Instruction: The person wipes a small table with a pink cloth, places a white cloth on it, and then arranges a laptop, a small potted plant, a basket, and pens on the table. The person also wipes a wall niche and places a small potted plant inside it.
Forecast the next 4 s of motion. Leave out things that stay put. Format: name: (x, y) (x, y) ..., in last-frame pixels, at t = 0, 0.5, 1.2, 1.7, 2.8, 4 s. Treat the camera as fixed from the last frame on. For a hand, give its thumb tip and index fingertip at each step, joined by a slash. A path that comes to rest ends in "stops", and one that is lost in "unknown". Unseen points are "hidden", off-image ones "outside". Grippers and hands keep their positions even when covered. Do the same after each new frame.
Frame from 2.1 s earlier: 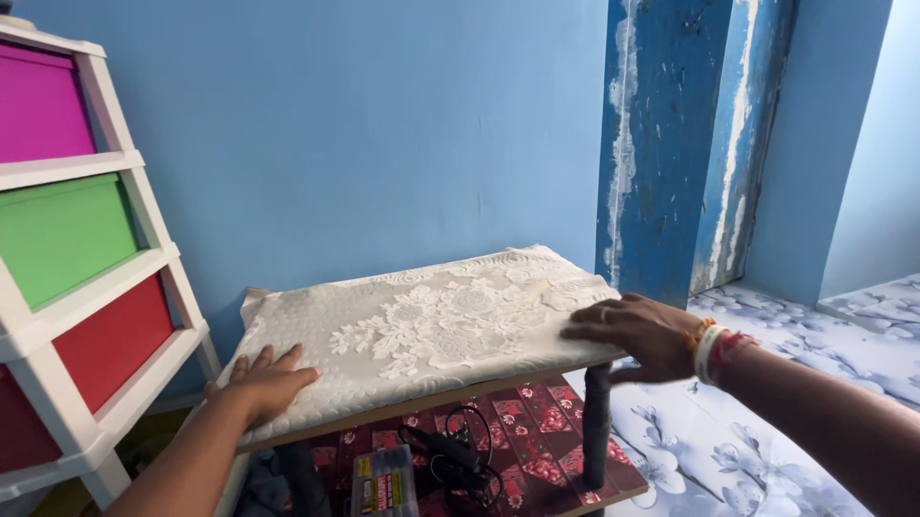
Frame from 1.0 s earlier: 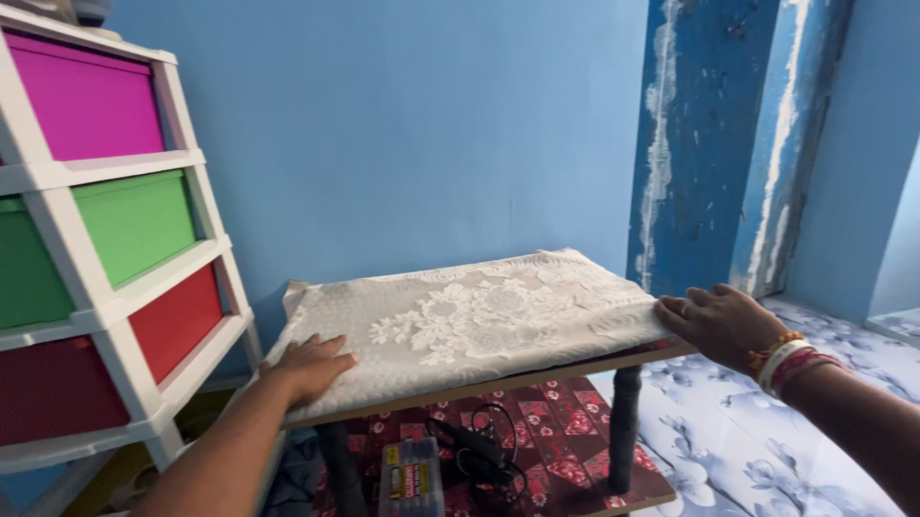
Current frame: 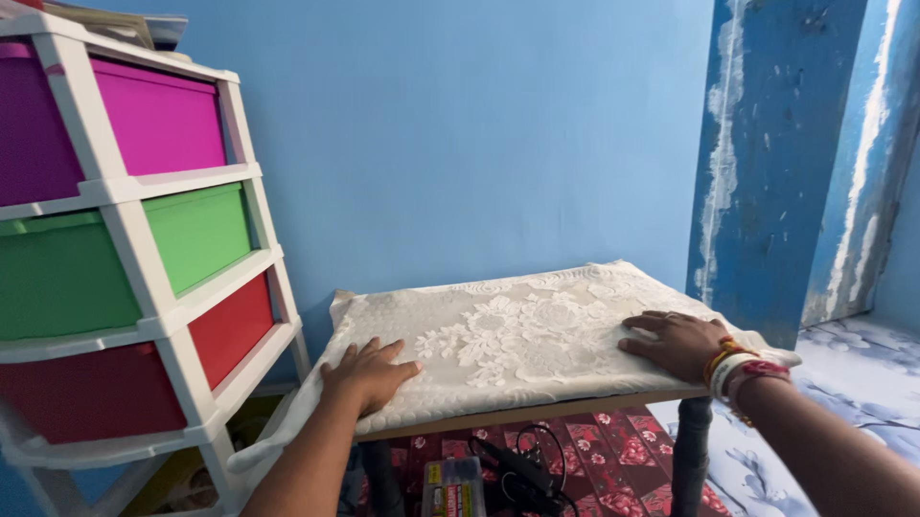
white lace cloth: (517, 339) (519, 337) (534, 333) (512, 335) (526, 328) (323, 380)
left hand: (419, 364)/(399, 340) (416, 362)/(395, 344) (417, 353)/(406, 350) (405, 360)/(391, 358) (386, 354)/(382, 359) outside
right hand: (624, 346)/(630, 326) (622, 341)/(628, 321) (635, 338)/(642, 320) (623, 338)/(631, 323) (627, 337)/(636, 323) outside

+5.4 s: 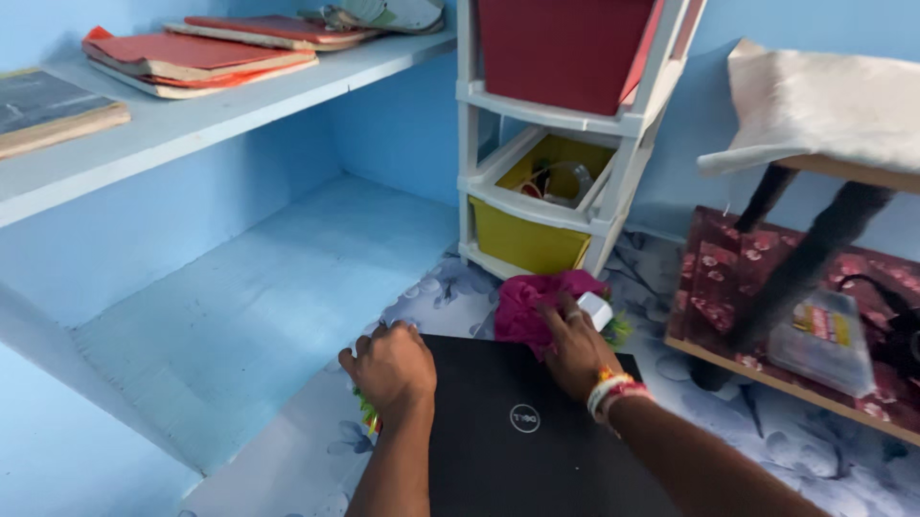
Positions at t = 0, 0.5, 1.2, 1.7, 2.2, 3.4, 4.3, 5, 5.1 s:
black Dell laptop: (520, 428) (520, 428) (520, 428) (520, 428) (524, 424) (638, 373) outside outside outside
pink cloth: (535, 307) (535, 314) (597, 383) (612, 396) (608, 396) (746, 331) outside outside outside
small potted flower plant: (368, 408) (369, 407) (346, 389) (331, 377) (327, 374) (329, 390) hidden hidden hidden
left hand: (409, 329)/(404, 344) (405, 320)/(397, 337) (394, 327)/(372, 325) (406, 345)/(387, 364) (407, 347)/(382, 372) (441, 245)/(419, 285) outside/(809, 31) (871, 77)/(815, 85) (871, 79)/(815, 90)
right hand: (545, 348)/(540, 297) (545, 329)/(553, 318) (606, 348)/(620, 321) (627, 374)/(642, 364) (630, 375)/(647, 369) (773, 304)/(812, 292) outside outside outside

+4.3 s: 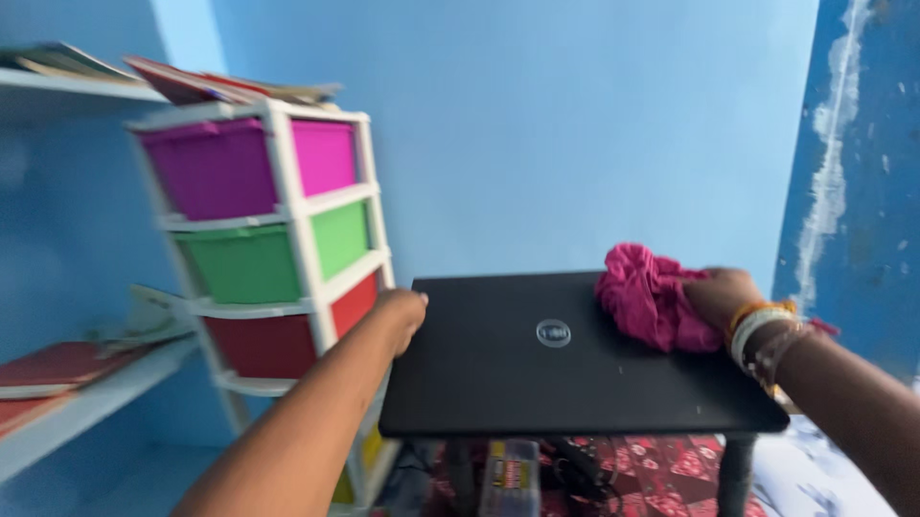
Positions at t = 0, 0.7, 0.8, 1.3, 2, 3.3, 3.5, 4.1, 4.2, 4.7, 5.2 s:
black Dell laptop: (561, 348) (575, 340) (575, 341) (574, 340) (574, 338) (571, 335) (570, 336) (576, 338) (577, 338) (578, 337) (571, 333)
pink cloth: (651, 299) (646, 311) (646, 313) (640, 312) (636, 312) (634, 303) (635, 303) (655, 306) (658, 305) (661, 306) (632, 311)
left hand: (427, 295)/(413, 307) (475, 311)/(456, 316) (476, 312)/(458, 319) (478, 315)/(460, 322) (477, 312)/(465, 315) (479, 317)/(465, 334) (478, 317)/(466, 332) (480, 318)/(467, 329) (480, 317)/(467, 328) (480, 315)/(468, 323) (474, 312)/(464, 323)
right hand: (684, 283)/(687, 285) (668, 298)/(685, 303) (668, 300)/(687, 306) (661, 299)/(684, 310) (648, 297)/(677, 302) (643, 290)/(671, 304) (644, 291)/(675, 309) (677, 295)/(686, 300) (691, 302)/(697, 305) (684, 293)/(690, 293) (641, 299)/(631, 288)

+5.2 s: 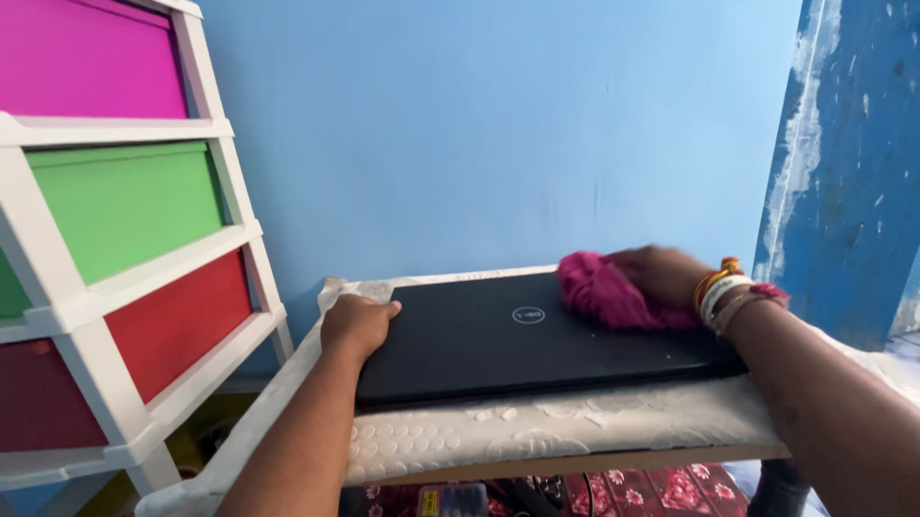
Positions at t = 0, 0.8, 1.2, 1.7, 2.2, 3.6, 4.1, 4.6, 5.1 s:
pink cloth: (609, 292) (590, 287) (517, 278) (508, 265) (382, 290) (406, 344) (664, 312) (682, 307) (679, 303)
left hand: (398, 306)/(386, 322) (394, 313)/(391, 325) (378, 314)/(385, 323) (372, 314)/(385, 324) (377, 314)/(381, 323) (390, 328)/(391, 339) (401, 334)/(382, 328) (386, 341)/(378, 332) (383, 352)/(377, 327)
right hand: (622, 275)/(606, 261) (593, 285)/(598, 273) (431, 300)/(441, 287) (483, 286)/(496, 263) (385, 307)/(383, 301) (416, 363)/(416, 341) (673, 323)/(677, 300) (679, 321)/(692, 295) (681, 319)/(693, 293)

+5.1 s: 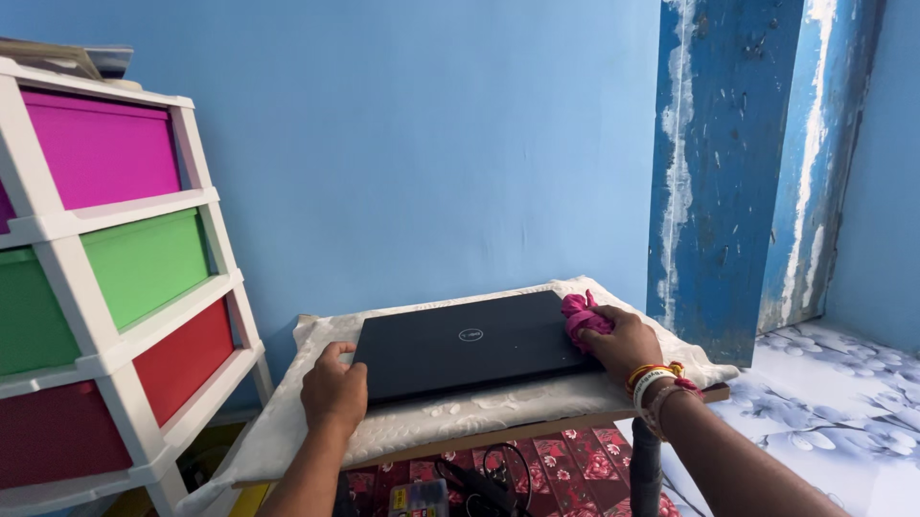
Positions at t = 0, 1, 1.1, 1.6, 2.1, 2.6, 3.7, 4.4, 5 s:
pink cloth: (582, 319) (568, 329) (558, 325) (526, 337) outside outside (333, 346) (371, 321) (355, 324)
small potted flower plant: hidden hidden hidden hidden outside hidden (225, 304) (309, 313) (293, 316)
left hand: (358, 370)/(351, 351) (380, 368)/(369, 360) (379, 369)/(366, 371) (349, 462)/(339, 408) outside outside (266, 341)/(240, 307) (316, 335)/(308, 322) (306, 340)/(297, 322)
right hand: (582, 331)/(593, 311) (569, 351)/(571, 318) (566, 352)/(569, 321) (528, 357)/(532, 330) outside outside (300, 309)/(291, 297) (366, 301)/(366, 286) (350, 321)/(350, 296)

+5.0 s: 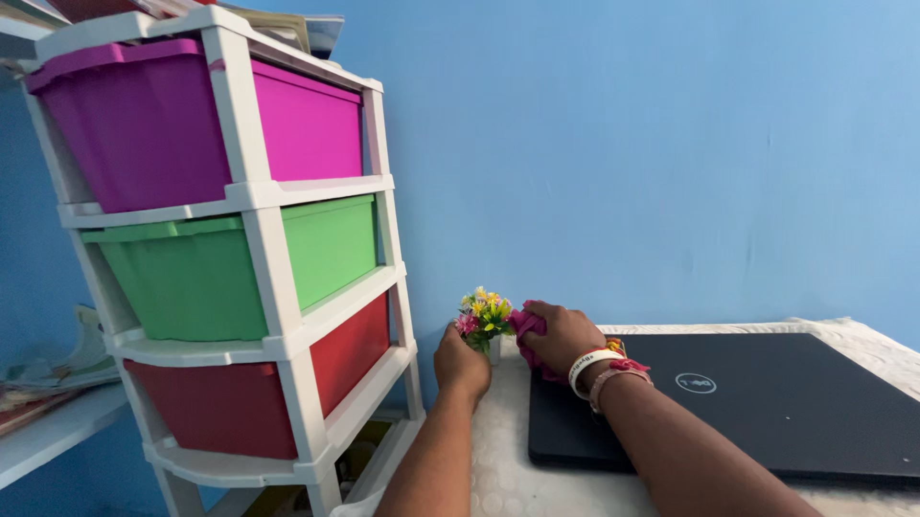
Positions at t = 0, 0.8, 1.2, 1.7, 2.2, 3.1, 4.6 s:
pink cloth: (532, 336) (536, 324) (554, 297) (570, 266) (379, 367) outside outside
left hand: (475, 347)/(465, 324) (476, 352)/(455, 328) (476, 348)/(456, 326) (460, 337)/(453, 327) (316, 438)/(313, 414) outside outside
right hand: (528, 332)/(527, 303) (530, 315)/(537, 287) (551, 289)/(561, 256) (566, 273)/(576, 235) (382, 393)/(370, 338) outside outside

